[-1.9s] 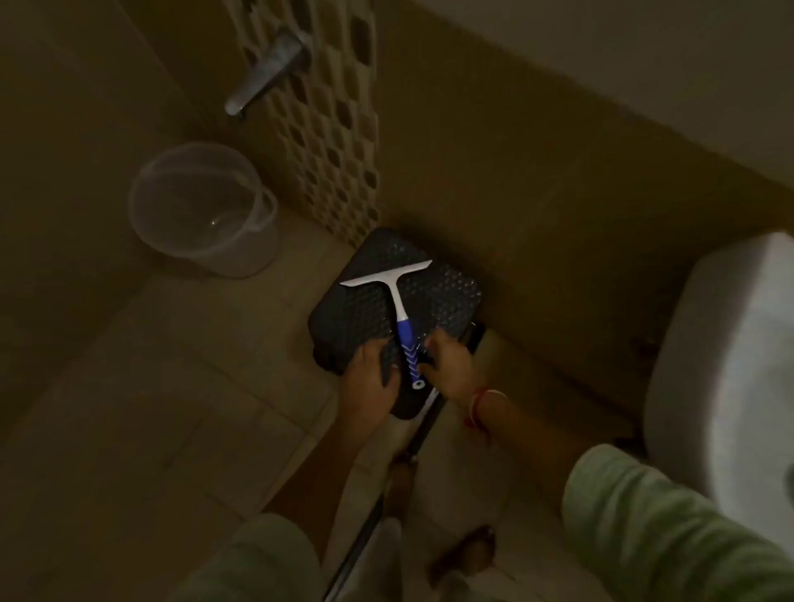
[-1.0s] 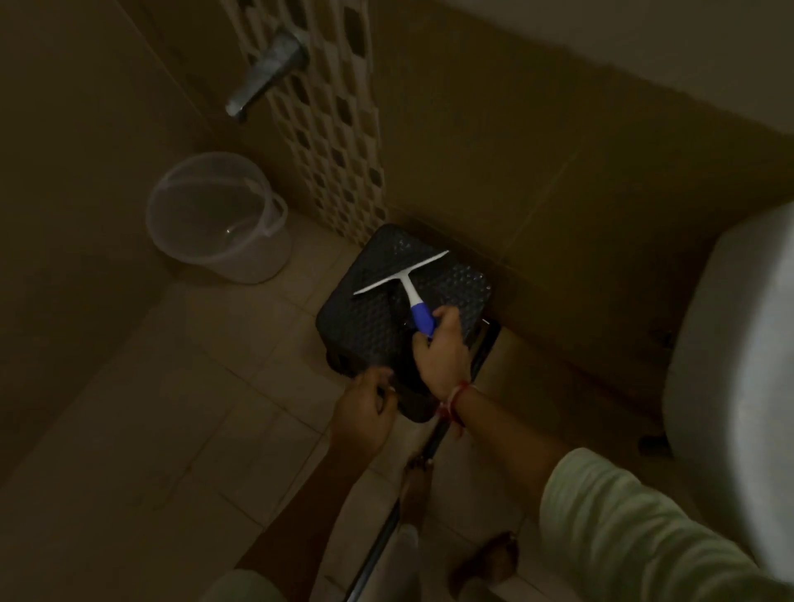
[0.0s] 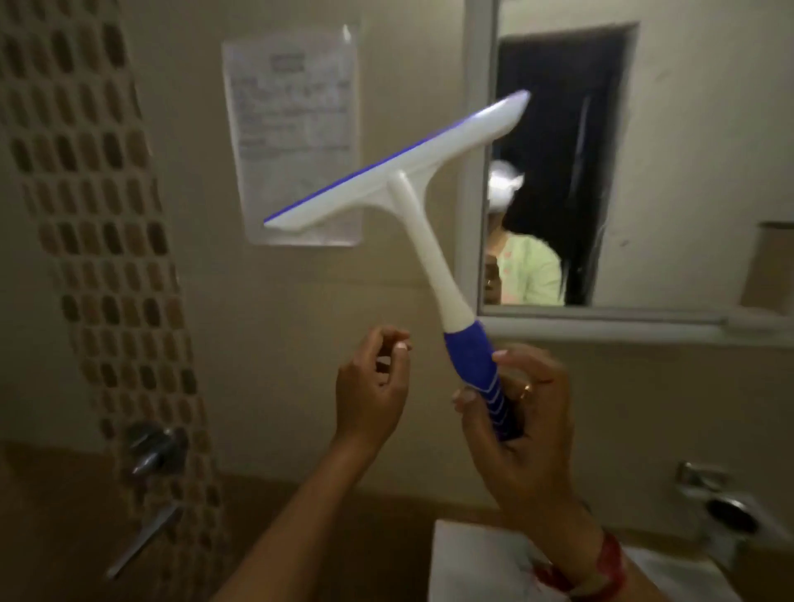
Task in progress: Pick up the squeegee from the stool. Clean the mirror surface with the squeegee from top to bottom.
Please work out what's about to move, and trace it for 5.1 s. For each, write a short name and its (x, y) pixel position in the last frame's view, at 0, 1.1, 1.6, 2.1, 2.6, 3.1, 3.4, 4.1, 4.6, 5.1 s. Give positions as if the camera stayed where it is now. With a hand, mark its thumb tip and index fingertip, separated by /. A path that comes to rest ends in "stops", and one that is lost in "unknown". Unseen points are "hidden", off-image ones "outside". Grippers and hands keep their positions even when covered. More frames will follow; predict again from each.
white and blue squeegee: (444, 288) outside outside outside outside (626, 2) (625, 34) (609, 79) (607, 72) (606, 73)
left hand: (403, 342)/(415, 338) (482, 100)/(476, 45) (479, 101)/(474, 46) (477, 100)/(475, 48) (474, 102)/(470, 50) (477, 104)/(458, 52) (476, 104)/(449, 62) (475, 105)/(445, 82) (475, 106)/(451, 98) (475, 106)/(452, 98)
right hand: (462, 388)/(492, 355) outside outside (616, 7)/outside (608, 54)/outside (591, 103)/(641, 29) (595, 132)/(655, 56) (579, 161)/(626, 106) (581, 155)/(621, 101) (586, 151)/(621, 98)

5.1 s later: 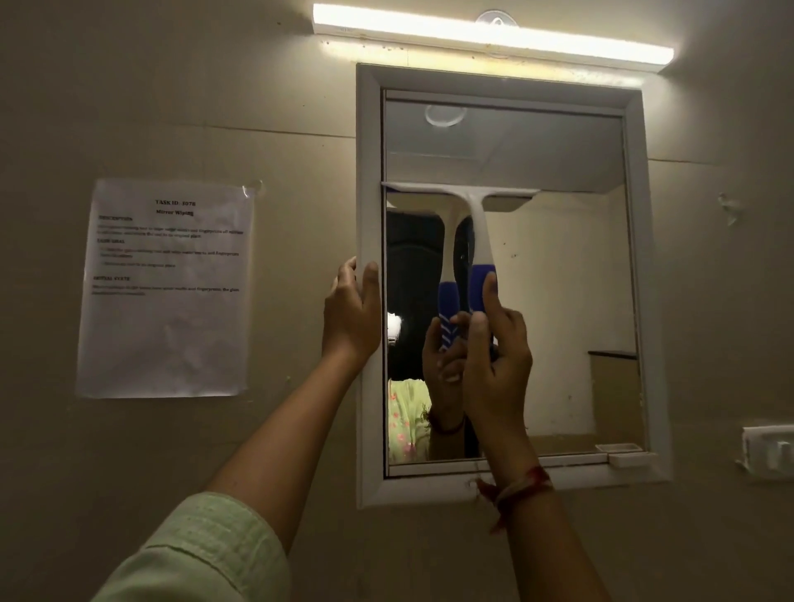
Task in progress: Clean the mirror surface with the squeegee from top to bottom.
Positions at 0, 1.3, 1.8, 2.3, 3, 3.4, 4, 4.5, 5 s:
white and blue squeegee: (481, 252) (487, 317) (485, 335) (481, 358) (485, 317) (482, 363) (486, 358) (485, 366) (482, 385)
left hand: (371, 263)/(350, 254) (371, 264)/(352, 257) (372, 264)/(351, 257) (372, 264)/(351, 255) (371, 263)/(362, 278) (370, 263)/(359, 277) (370, 265)/(363, 286) (370, 266)/(362, 292) (368, 288)/(366, 317)
right hand: (475, 311)/(495, 271) (486, 388)/(494, 343) (481, 409)/(497, 377) (477, 435)/(452, 434) (483, 388)/(450, 400) (478, 443)/(449, 450) (486, 439)/(453, 443) (485, 448)/(450, 452) (477, 466)/(450, 473)

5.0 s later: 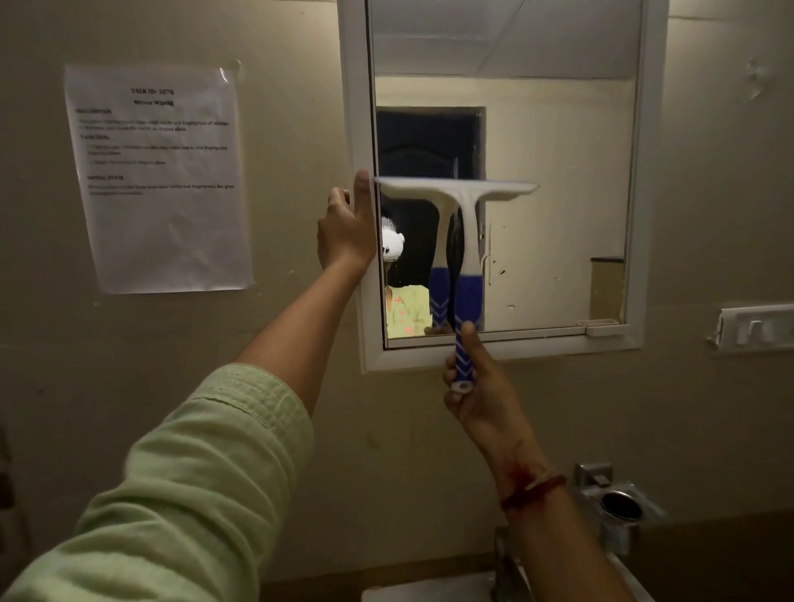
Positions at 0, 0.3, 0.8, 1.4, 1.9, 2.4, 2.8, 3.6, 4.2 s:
white and blue squeegee: (470, 263) (467, 323) (466, 342) (467, 343) (468, 365) (469, 387) (470, 403) (470, 373) (471, 417)
right hand: (463, 330)/(440, 342) (455, 384)/(441, 394) (456, 403)/(443, 411) (456, 406)/(444, 413) (457, 427)/(444, 430) (459, 448)/(450, 451) (461, 462)/(453, 466) (460, 434)/(452, 442) (462, 479)/(450, 483)

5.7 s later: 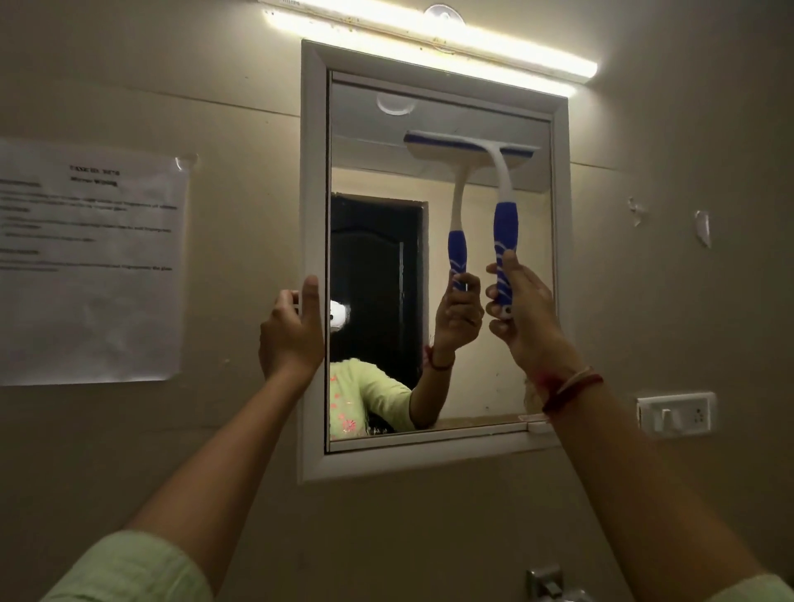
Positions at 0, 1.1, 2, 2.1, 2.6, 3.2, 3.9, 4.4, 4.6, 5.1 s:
white and blue squeegee: (505, 199) (512, 244) (512, 285) (512, 307) (503, 343) (502, 367) (504, 396) (505, 425) (510, 369) (508, 408)
right hand: (507, 251)/(486, 265) (517, 299)/(485, 314) (519, 341)/(491, 361) (518, 362)/(491, 380) (500, 404)/(459, 412) (509, 435)/(484, 444) (509, 466)/(492, 479) (508, 497)/(489, 505) (512, 439)/(491, 453) (509, 477)/(487, 489)

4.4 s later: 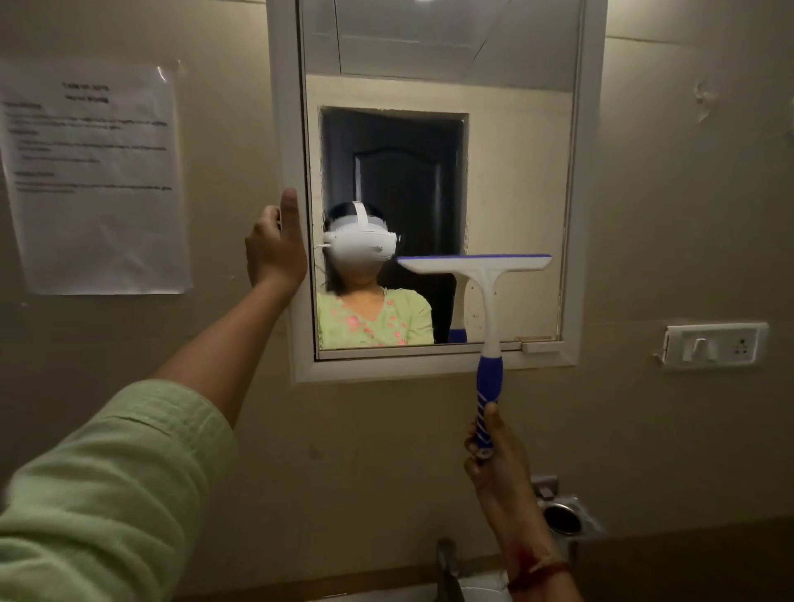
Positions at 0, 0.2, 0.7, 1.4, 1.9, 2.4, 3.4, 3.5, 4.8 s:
white and blue squeegee: (491, 341) (498, 286) (495, 325) (489, 361) (494, 356) (480, 397) (550, 122) (551, 83) (541, 111)
right hand: (484, 406)/(469, 413) (490, 353)/(473, 367) (487, 389)/(468, 399) (483, 424)/(468, 434) (487, 422)/(472, 435) (472, 463)/(455, 478) (553, 206)/(517, 229) (562, 161)/(525, 186) (554, 183)/(513, 204)

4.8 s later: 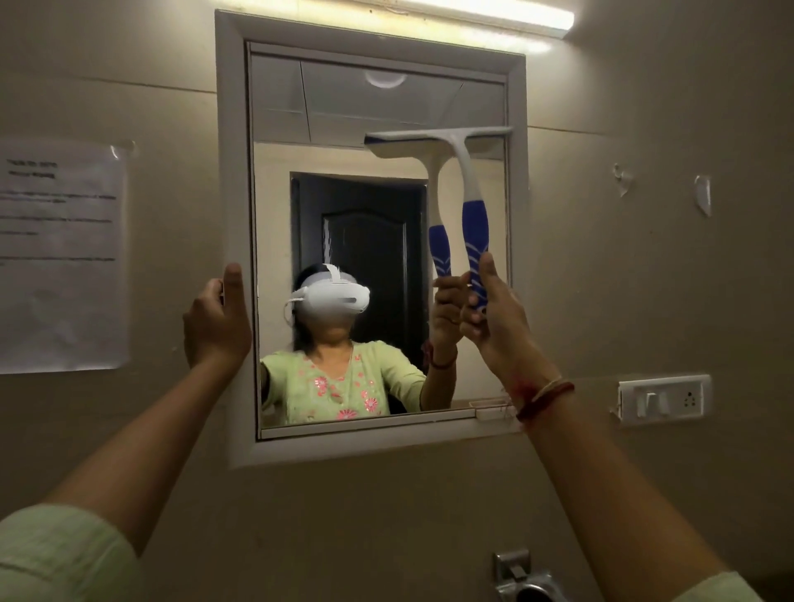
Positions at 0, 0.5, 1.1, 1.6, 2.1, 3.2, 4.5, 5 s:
white and blue squeegee: (471, 195) (475, 250) (469, 306) (470, 341) (468, 371) (467, 432) (465, 451) (465, 478)
right hand: (491, 257)/(453, 277) (493, 308)/(459, 332) (481, 372)/(447, 394) (482, 411)/(451, 432) (476, 444)/(451, 465) (475, 507)/(450, 528) (469, 526)/(443, 550) (467, 558)/(442, 582)

